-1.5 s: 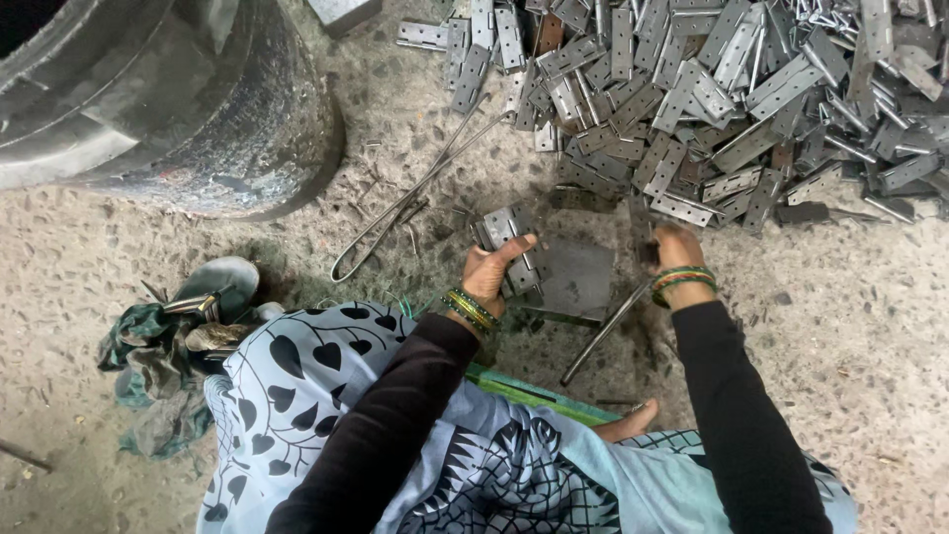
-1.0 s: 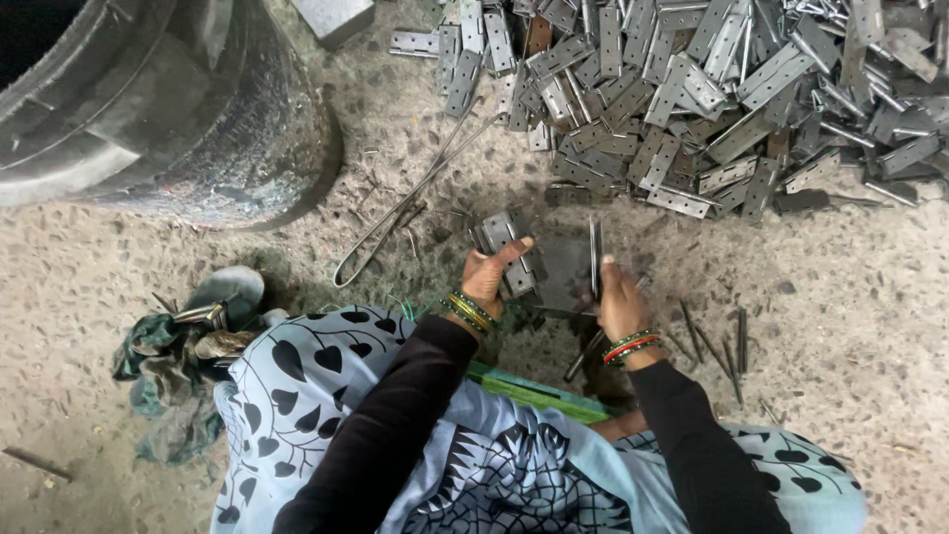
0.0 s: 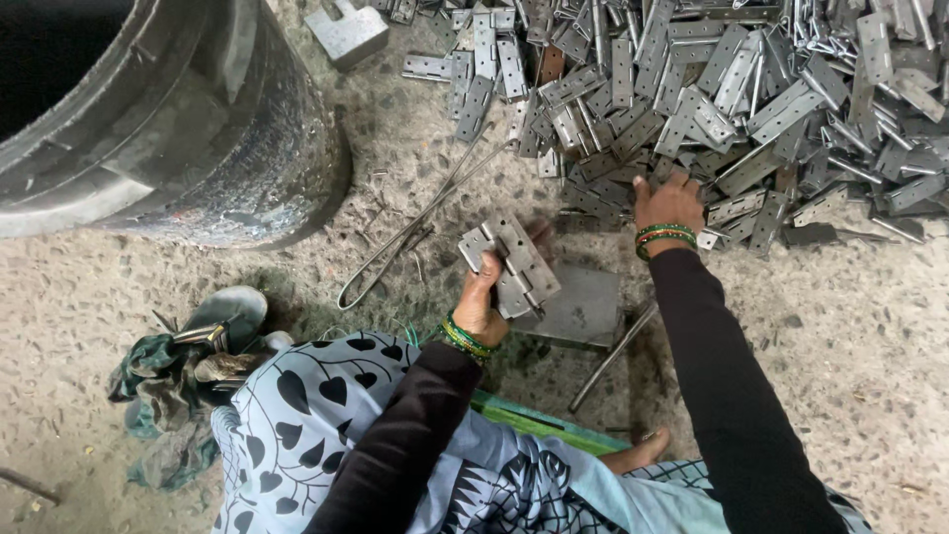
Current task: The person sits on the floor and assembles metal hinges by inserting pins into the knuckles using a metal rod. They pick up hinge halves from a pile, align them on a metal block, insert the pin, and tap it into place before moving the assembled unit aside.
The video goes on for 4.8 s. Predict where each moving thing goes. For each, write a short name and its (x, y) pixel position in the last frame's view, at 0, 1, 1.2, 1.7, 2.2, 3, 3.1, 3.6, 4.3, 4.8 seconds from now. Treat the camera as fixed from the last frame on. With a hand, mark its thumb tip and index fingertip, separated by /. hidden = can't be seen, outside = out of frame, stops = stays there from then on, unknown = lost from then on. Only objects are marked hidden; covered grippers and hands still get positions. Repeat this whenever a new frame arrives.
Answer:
steel hinge: hidden (589, 197) (600, 193) (510, 247) hidden hidden hidden hidden hidden hidden
dark steel hinge: hidden hidden hidden hidden (610, 227) (582, 291) (593, 270) (578, 301) (611, 265) (643, 271)
left hand: (500, 253)/(514, 240) (516, 254)/(513, 242) (505, 250)/(512, 241) (502, 249)/(505, 238) (504, 246)/(507, 235) (527, 267)/(525, 253) stops
right hand: (631, 183)/(668, 186) (594, 211)/(619, 194) (601, 208)/(616, 200) (584, 227)/(586, 213) (620, 229)/(621, 228) (596, 302)/(579, 309) (596, 307)/(583, 310) (579, 335)/(620, 318) (620, 295)/(623, 281) (628, 296)/(622, 308)

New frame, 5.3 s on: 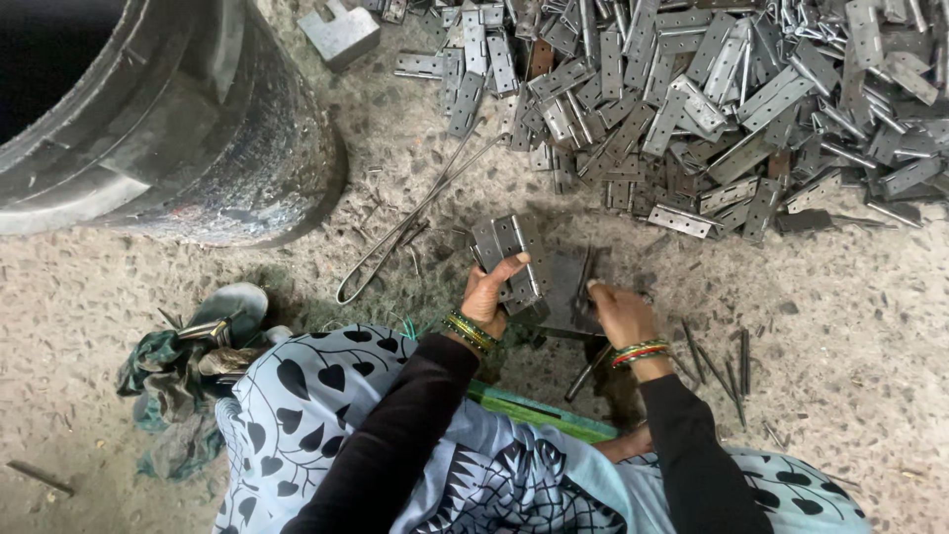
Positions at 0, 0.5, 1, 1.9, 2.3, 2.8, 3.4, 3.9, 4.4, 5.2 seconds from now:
stack of metal hinges: (509, 260) (505, 256) (504, 256) (496, 254) (494, 252) (509, 260) (563, 269) (557, 275) (550, 275) (559, 279)
metal rod with bolt head: (598, 357) (598, 357) (598, 357) (598, 357) (598, 357) (598, 357) (598, 357) (598, 357) (592, 354) (578, 354)
dark steel hinge: (584, 285) (583, 277) (574, 273) (573, 283) (606, 251) (577, 243) hidden hidden hidden hidden
left hand: (522, 256)/(519, 248) (518, 255)/(515, 246) (518, 254)/(516, 245) (514, 252)/(511, 245) (513, 250)/(509, 245) (526, 258)/(518, 248) (573, 304)/(564, 248) (571, 305)/(567, 253) stops
right hand: (595, 285)/(601, 288) (596, 288)/(618, 277) (576, 277)/(590, 259) (584, 281)/(608, 265) (613, 266)/(622, 265) (588, 258)/(602, 258) (589, 296)/(596, 267) (587, 312)/(621, 312) (600, 323)/(608, 333) (634, 349)/(661, 302)

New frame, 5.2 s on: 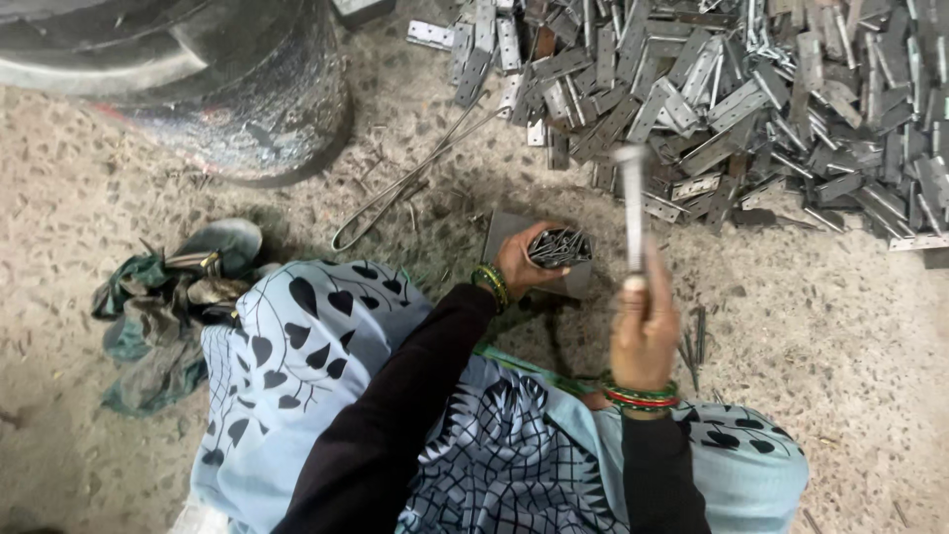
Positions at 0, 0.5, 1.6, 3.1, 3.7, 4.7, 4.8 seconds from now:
stack of metal hinges: (559, 248) (555, 251) (564, 252) (558, 250) (545, 239) outside hidden
metal rod with bolt head: (635, 237) (592, 253) (571, 263) (573, 273) (616, 270) (712, 331) (745, 329)
left hand: (567, 271)/(563, 228) (566, 272)/(563, 232) (570, 273)/(566, 234) (565, 272)/(556, 227) (560, 260)/(550, 224) outside (419, 67)/outside
right hand: (639, 291)/(662, 252) (606, 293)/(618, 259) (588, 290)/(593, 257) (579, 302)/(583, 272) (610, 295)/(602, 293) (708, 314)/(701, 317) (740, 308)/(733, 313)

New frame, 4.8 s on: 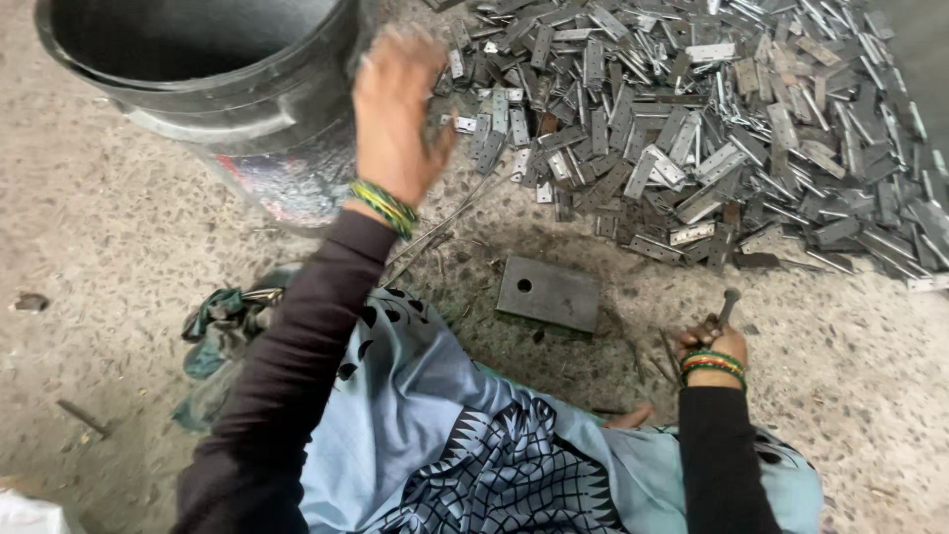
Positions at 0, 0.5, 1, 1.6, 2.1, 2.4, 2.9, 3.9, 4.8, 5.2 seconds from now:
metal rod with bolt head: (718, 326) (711, 367) (729, 351) stops
long wire tongs: (442, 225) (435, 227) (547, 189) (691, 181) (578, 249) (637, 157) (589, 217) (560, 231) (438, 205) (436, 204)
steel hinge: hidden hidden hidden hidden hidden hidden hidden hidden (602, 279) (612, 250)
left hand: (428, 125)/(419, 82) (419, 228)/(409, 223) (537, 210)/(544, 182) (668, 201)/(693, 172) (547, 267)/(573, 241) (617, 179)/(618, 168) (569, 239)/(580, 215) (546, 260)/(553, 234) (473, 234)/(450, 199) (542, 289)/(537, 272)
right hand: (721, 319)/(713, 322) (748, 336)/(747, 348) (659, 290)/(662, 286) (709, 277)/(711, 272) (691, 277)/(695, 274) (688, 279)/(693, 273) (683, 285)/(687, 279) (652, 285)/(660, 276) (593, 294)/(623, 289) (617, 277)/(622, 267)

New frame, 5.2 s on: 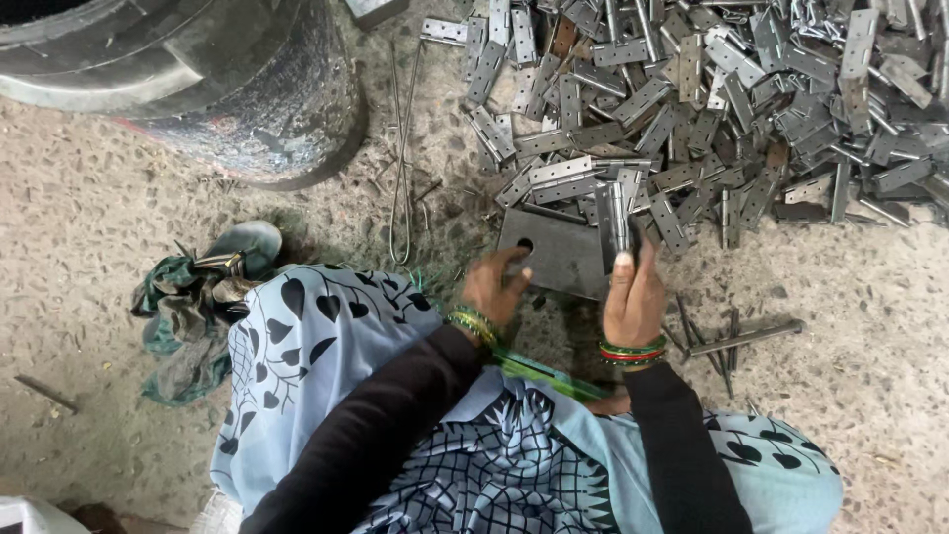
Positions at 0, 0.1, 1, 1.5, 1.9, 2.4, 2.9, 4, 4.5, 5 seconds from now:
steel hinge: (617, 225) (583, 238) (516, 247) (498, 244) (500, 253) (502, 249) (514, 250) hidden hidden hidden
steel hinge: hidden hidden hidden (649, 193) (585, 233) (548, 261) (550, 262) hidden hidden hidden
steel hinge: hidden hidden hidden hidden hidden hidden hidden (578, 259) (576, 253) (553, 267)
left hand: (527, 274)/(523, 250) (520, 244)/(516, 235) (525, 234)/(536, 232) (520, 226)/(523, 231) (524, 235)/(495, 242) (541, 257)/(529, 250) (529, 250)/(514, 258) (522, 234)/(524, 243) (539, 245)/(522, 253) (541, 256)/(499, 244)
right hand: (619, 263)/(628, 245) (597, 268)/(605, 257) (591, 236)/(604, 236) (636, 214)/(673, 208) (582, 264)/(604, 252) (550, 282)/(577, 267) (571, 266)/(562, 267) (596, 252)/(606, 267) (577, 261)/(582, 285) (575, 266)/(571, 273)

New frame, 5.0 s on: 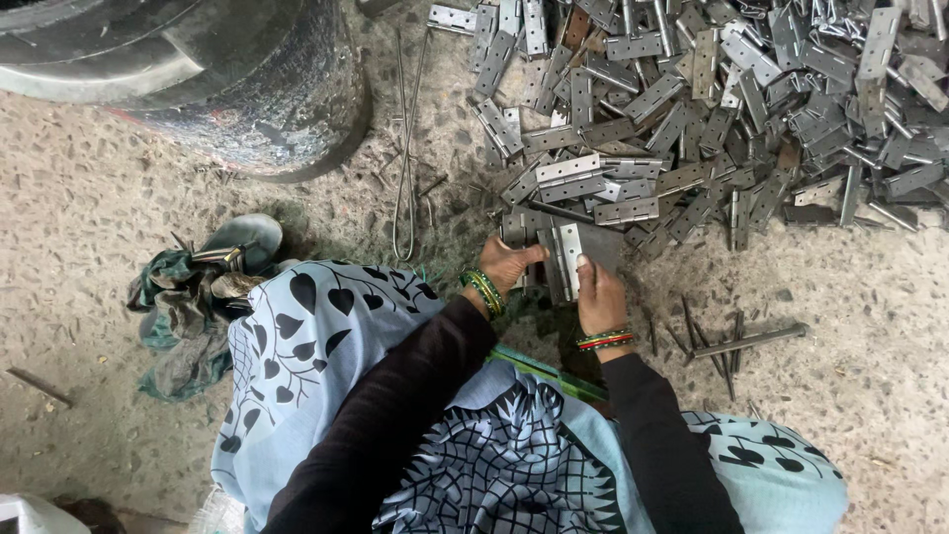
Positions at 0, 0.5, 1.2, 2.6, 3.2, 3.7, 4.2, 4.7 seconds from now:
steel hinge: (562, 261) (523, 250) hidden hidden hidden hidden hidden hidden
steel hinge: hidden hidden (633, 201) (555, 258) (567, 245) hidden hidden hidden
steel hinge: (568, 169) (568, 169) (568, 169) (568, 169) (568, 169) (556, 163) (506, 197) (487, 202)
small stack of metal hinges: (519, 245) (506, 233) (491, 226) (498, 239) (525, 239) (509, 218) (485, 207) (475, 206)
left hand: (550, 249)/(506, 234) (528, 225)/(535, 231) (518, 223)/(517, 231) (525, 239)/(510, 246) (548, 237)/(544, 228) (516, 200)/(517, 202) (489, 193)/(493, 190) (463, 190)/(470, 181)
right hand: (585, 261)/(580, 267) (542, 263)/(549, 249) (638, 220)/(639, 186) (553, 268)/(582, 266) (592, 239)/(583, 238) (557, 178)/(556, 161) (516, 201)/(524, 186) (490, 151)/(503, 117)

